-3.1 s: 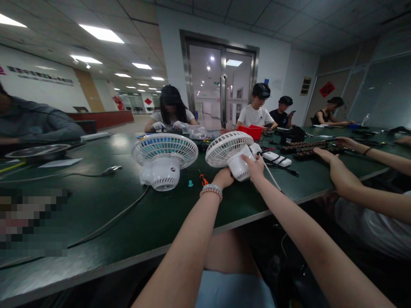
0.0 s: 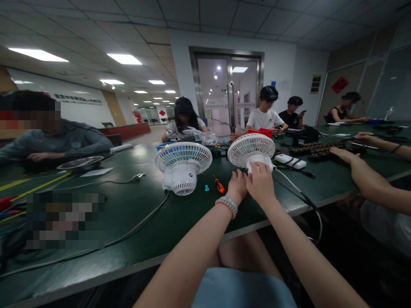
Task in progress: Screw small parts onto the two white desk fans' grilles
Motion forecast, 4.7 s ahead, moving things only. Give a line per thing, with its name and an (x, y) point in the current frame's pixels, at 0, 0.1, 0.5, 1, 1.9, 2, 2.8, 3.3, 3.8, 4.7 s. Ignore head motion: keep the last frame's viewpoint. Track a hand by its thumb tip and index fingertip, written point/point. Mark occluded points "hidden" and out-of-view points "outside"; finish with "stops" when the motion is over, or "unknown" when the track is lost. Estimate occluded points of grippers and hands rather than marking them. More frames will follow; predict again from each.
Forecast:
white desk fan with blue blades: (183, 167) (183, 167) (183, 167) (184, 167) (191, 168) stops
small teal plastic knob: (207, 188) (207, 188) hidden hidden hidden hidden hidden hidden (206, 179) (199, 178)
right hand: (252, 175)/(251, 165) (235, 176)/(232, 172) (205, 183)/(203, 181) (205, 193)/(201, 190) (210, 192)/(205, 193) (211, 192)/(206, 193) (211, 191)/(205, 192) (210, 190)/(204, 188) (208, 183)/(204, 179) (207, 180)/(201, 175)

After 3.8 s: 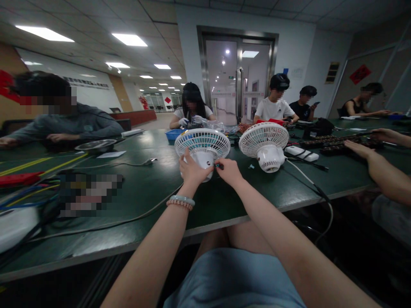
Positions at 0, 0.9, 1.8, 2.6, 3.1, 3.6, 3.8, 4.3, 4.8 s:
left hand: (212, 168)/(186, 149) (212, 167)/(187, 149) (212, 166)/(186, 150) (211, 167)/(215, 157) (212, 166)/(215, 160) stops
right hand: (218, 168)/(214, 164) (217, 165)/(211, 160) (216, 163)/(210, 161) (216, 165)/(210, 160) (222, 178)/(219, 179) (222, 162)/(218, 162) (218, 162)/(213, 161) stops

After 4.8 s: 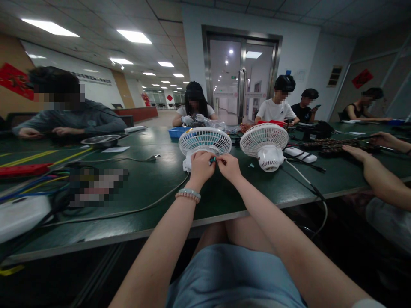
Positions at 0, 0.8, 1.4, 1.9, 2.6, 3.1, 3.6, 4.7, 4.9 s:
orange and black screwdriver: hidden hidden (248, 150) (240, 151) stops
right hand: (220, 160)/(216, 160) (235, 160)/(237, 160) (256, 140)/(255, 145) (250, 142)/(250, 146) (248, 143)/(248, 147) (247, 144)/(248, 147) (247, 143)/(248, 147) (253, 142)/(248, 147) (253, 143)/(248, 145)

